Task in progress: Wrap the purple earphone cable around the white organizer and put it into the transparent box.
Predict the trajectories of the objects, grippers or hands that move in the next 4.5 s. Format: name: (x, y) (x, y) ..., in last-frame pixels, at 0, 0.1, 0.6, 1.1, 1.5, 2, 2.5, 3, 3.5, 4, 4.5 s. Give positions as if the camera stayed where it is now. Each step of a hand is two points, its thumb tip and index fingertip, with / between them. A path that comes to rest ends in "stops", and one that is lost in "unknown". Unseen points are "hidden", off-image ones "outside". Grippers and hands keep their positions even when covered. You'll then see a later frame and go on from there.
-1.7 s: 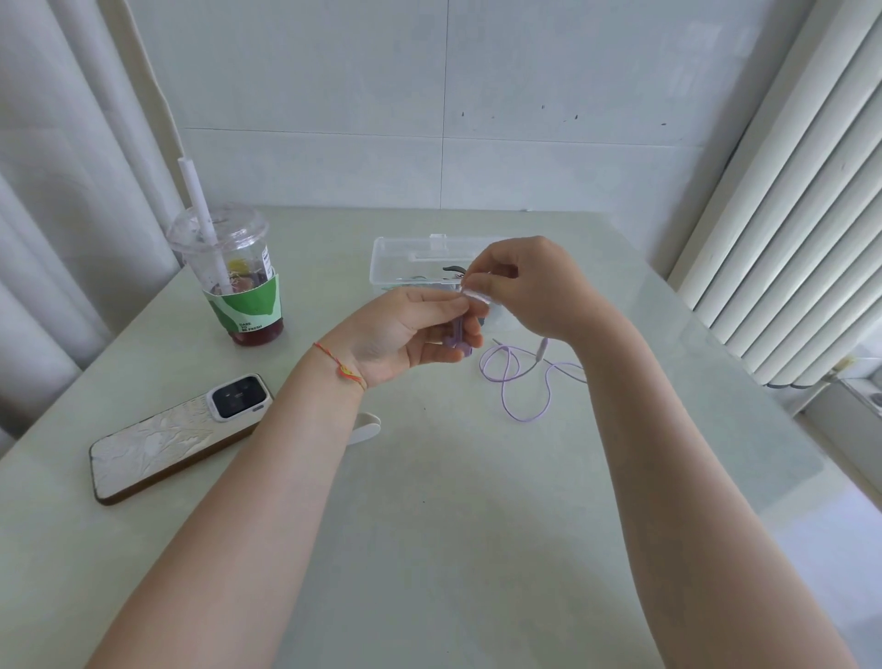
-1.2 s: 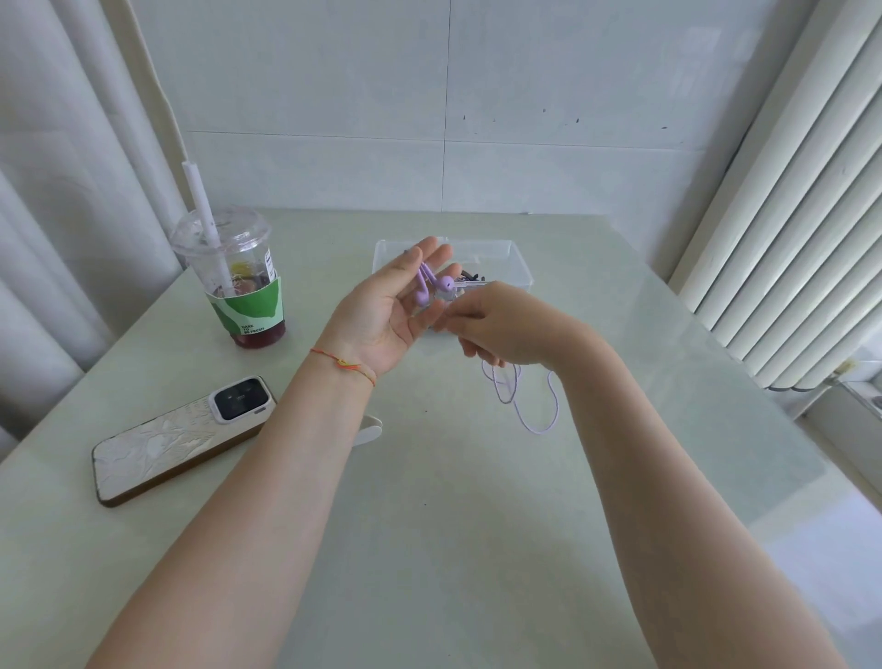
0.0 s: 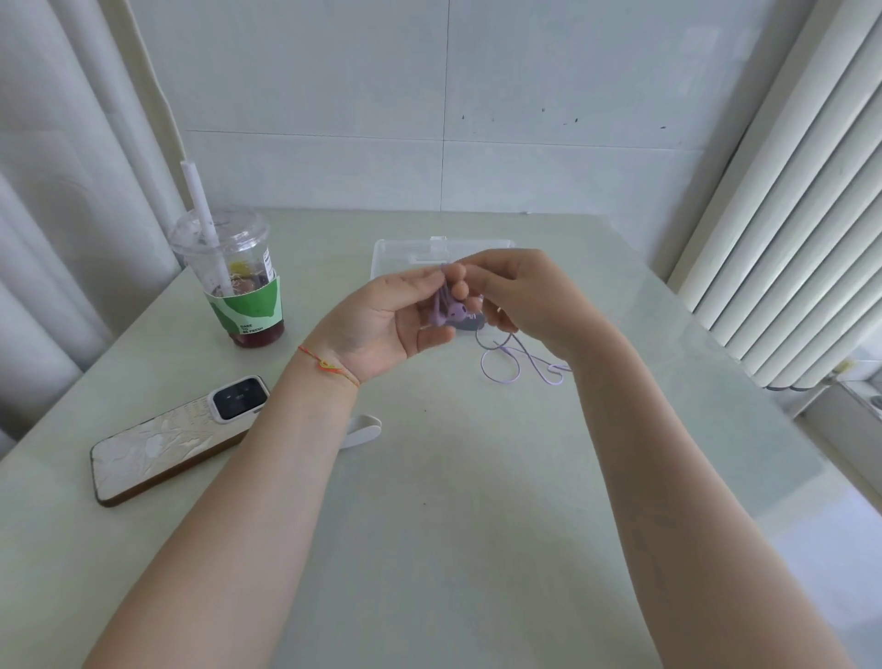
purple wired earphones: (446, 306) (439, 284) (426, 302) (429, 277) (442, 327) (443, 281) (428, 304) (436, 313) (452, 305) (430, 272) (384, 263)
left hand: (443, 273)/(466, 273) (430, 254)/(454, 251) (425, 272)/(436, 268) (445, 286)/(451, 276) (448, 296)/(469, 315) (425, 254)/(453, 247) (426, 289)/(446, 282) (437, 299)/(456, 297) (448, 268)/(478, 274) (410, 249)/(434, 242) (383, 268)/(402, 275)
right hand: (463, 272)/(450, 285) (452, 279)/(452, 307) (442, 327)/(431, 349) (426, 323)/(446, 352) (455, 293)/(466, 297) (447, 309)/(454, 334) (449, 315)/(458, 333) (449, 304)/(447, 318) (479, 288)/(461, 306) (461, 334)/(449, 349) (482, 325)/(477, 343)

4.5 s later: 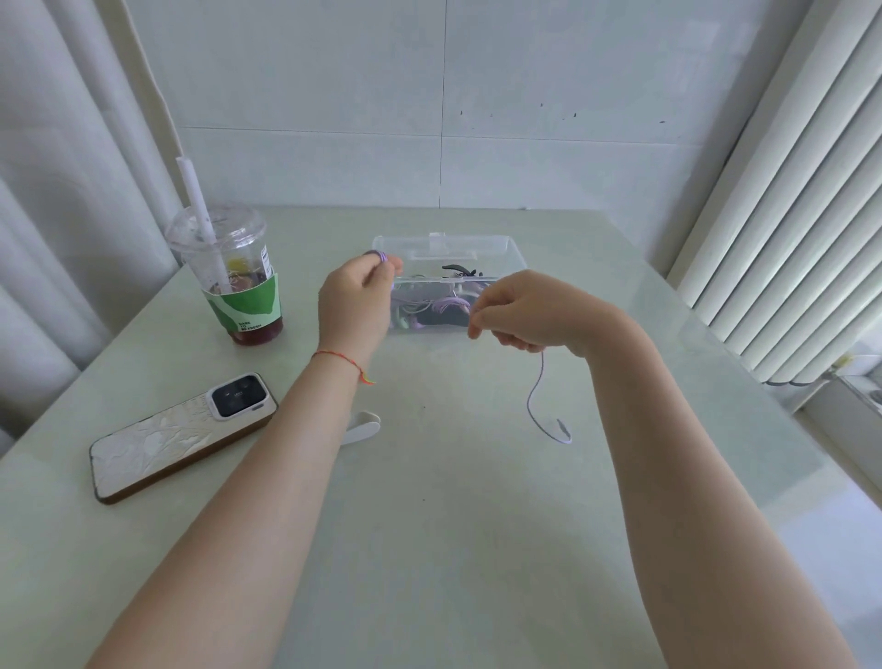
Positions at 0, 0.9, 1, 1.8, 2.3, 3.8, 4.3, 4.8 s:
purple wired earphones: (382, 259) (400, 311) (384, 307) (427, 326) (401, 309) (448, 323) (435, 275) (421, 275)
left hand: (381, 265)/(400, 272) (398, 271)/(412, 289) (371, 270)/(388, 284) (431, 290)/(444, 308) (398, 281)/(408, 287) (454, 285)/(471, 313) (419, 245)/(442, 240) (412, 252)/(429, 249)
right hand: (481, 321)/(476, 339) (466, 301)/(460, 301) (484, 294)/(490, 305) (444, 291)/(450, 292) (446, 299)/(440, 302) (476, 254)/(469, 271) (444, 297)/(441, 317) (430, 319)/(459, 340)

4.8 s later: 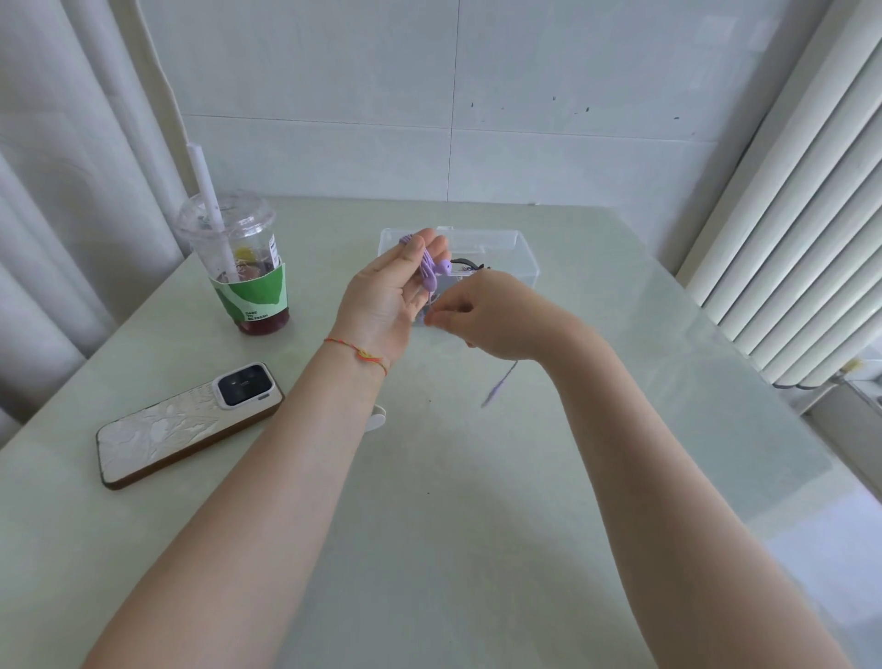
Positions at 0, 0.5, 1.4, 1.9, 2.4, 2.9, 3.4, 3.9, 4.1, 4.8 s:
purple wired earphones: (430, 268) (449, 296) (444, 260) (436, 295) (451, 320) (446, 323) (439, 325) (438, 324) (441, 323) (464, 321)
left hand: (422, 244)/(439, 241) (460, 279)/(463, 290) (422, 236)/(446, 228) (442, 266)/(458, 277) (459, 294)/(477, 309) (451, 304)/(473, 307) (440, 305)/(458, 306) (437, 296)/(455, 301) (442, 300)/(457, 305) (463, 297)/(467, 291)
right hand: (438, 313)/(467, 334) (455, 285)/(456, 311) (456, 297)/(454, 324) (462, 290)/(459, 296) (469, 287)/(459, 284) (465, 294)/(455, 293) (449, 296)/(446, 294) (446, 291)/(445, 288) (447, 294)/(446, 290) (468, 289)/(470, 288)

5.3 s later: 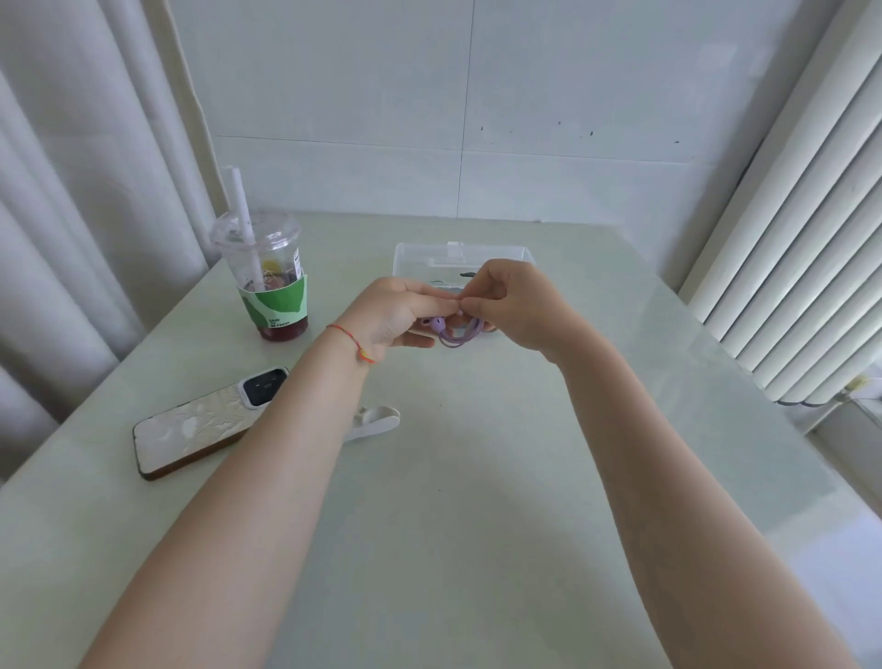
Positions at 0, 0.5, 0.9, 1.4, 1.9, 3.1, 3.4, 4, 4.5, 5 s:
purple wired earphones: (455, 330) (447, 345) (473, 330) (461, 356) (482, 338) (496, 333) (482, 342) (477, 347) (472, 345) (470, 348)
white cable organizer strap: (372, 423) (362, 424) (437, 367) (459, 336) (470, 359) (470, 383) (469, 371) (468, 371) (472, 376) (471, 380)
left hand: (458, 306)/(461, 301) (404, 398)/(392, 388) (451, 345)/(429, 336) (473, 348)/(461, 344) (455, 352)/(478, 347) (485, 369)/(461, 367) (486, 362)/(465, 365) (477, 365)/(464, 351) (479, 365)/(467, 362) (471, 373)/(467, 349)
right hand: (467, 306)/(467, 303) (466, 334)/(463, 336) (490, 331)/(490, 336) (471, 346)/(465, 351) (493, 336)/(479, 342) (508, 328)/(502, 332) (494, 333)/(496, 338) (491, 334)/(491, 340) (487, 332)/(490, 337) (486, 336)/(478, 336)

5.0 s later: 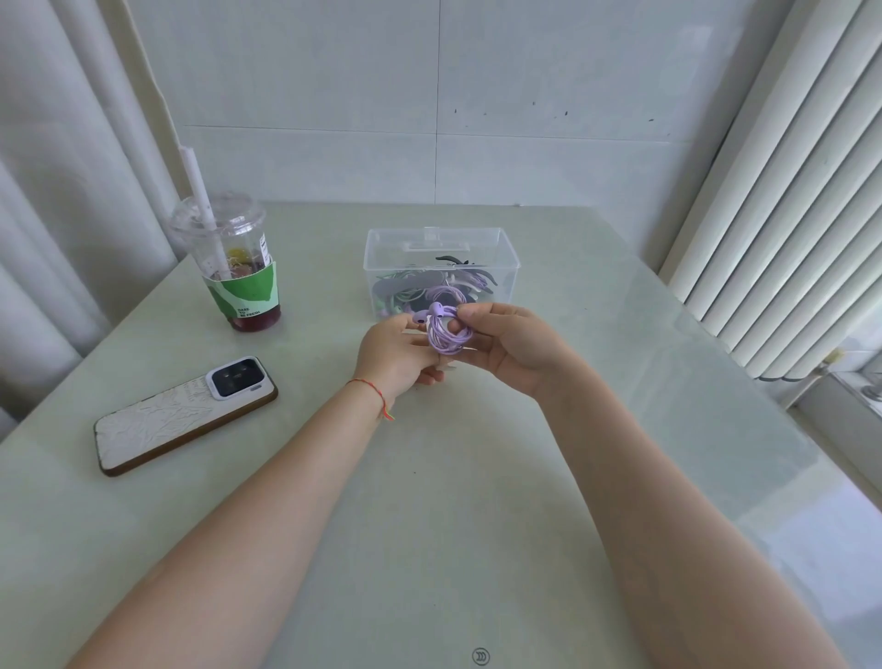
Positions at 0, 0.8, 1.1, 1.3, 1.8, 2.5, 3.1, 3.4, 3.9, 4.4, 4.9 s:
purple wired earphones: (444, 328) (473, 315) (477, 307) (460, 317) (457, 323) (450, 324) (451, 320) (449, 319) (444, 324) (444, 319) (433, 316)
white cable organizer strap: (441, 357) (452, 345) (443, 336) (438, 339) (442, 352) (441, 355) (440, 350) (440, 352) (436, 354) (438, 350) (436, 337)
left hand: (447, 355)/(443, 331) (479, 345)/(462, 332) (464, 329)/(454, 316) (455, 327)/(453, 319) (457, 332)/(455, 321) (453, 337)/(456, 316) (453, 332)/(454, 318) (452, 326)/(452, 318) (448, 328)/(454, 324) (451, 322)/(459, 325) (429, 320)/(437, 317)
right hand: (459, 316)/(452, 316) (479, 313)/(469, 311) (488, 300)/(482, 299) (477, 304)/(478, 309) (471, 309)/(473, 309) (467, 312)/(469, 313) (467, 308)/(458, 307) (460, 309)/(457, 316) (450, 324)/(454, 319) (452, 332)/(455, 320) (437, 327)/(442, 306)

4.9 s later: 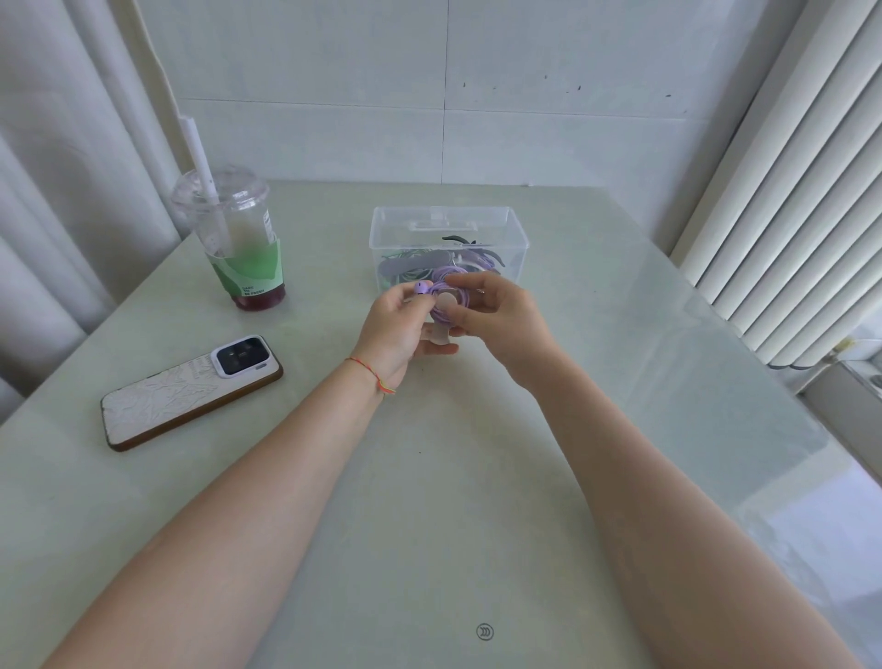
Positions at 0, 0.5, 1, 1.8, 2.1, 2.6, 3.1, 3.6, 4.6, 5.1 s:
purple wired earphones: (440, 297) (438, 295) (442, 300) (444, 298) (448, 292) (446, 293) (432, 297) (448, 280) (449, 193) (432, 232)
white cable organizer strap: (442, 317) (441, 319) (444, 326) (440, 325) (442, 322) (454, 299) (434, 296) (452, 283) (446, 175) (417, 225)
left hand: (436, 300)/(444, 297) (432, 309)/(442, 296) (436, 307)/(449, 302) (436, 307)/(439, 285) (444, 298)/(429, 284) (441, 298)/(458, 297) (443, 287)/(445, 293) (438, 281)/(446, 274) (418, 172)/(420, 171) (381, 212)/(370, 207)
right hand: (444, 307)/(449, 286) (448, 323)/(444, 283) (464, 298)/(453, 293) (465, 300)/(451, 308) (467, 302)/(452, 301) (474, 293)/(456, 285) (456, 295)/(459, 279) (463, 273)/(453, 284) (473, 175)/(476, 181) (439, 217)/(451, 220)

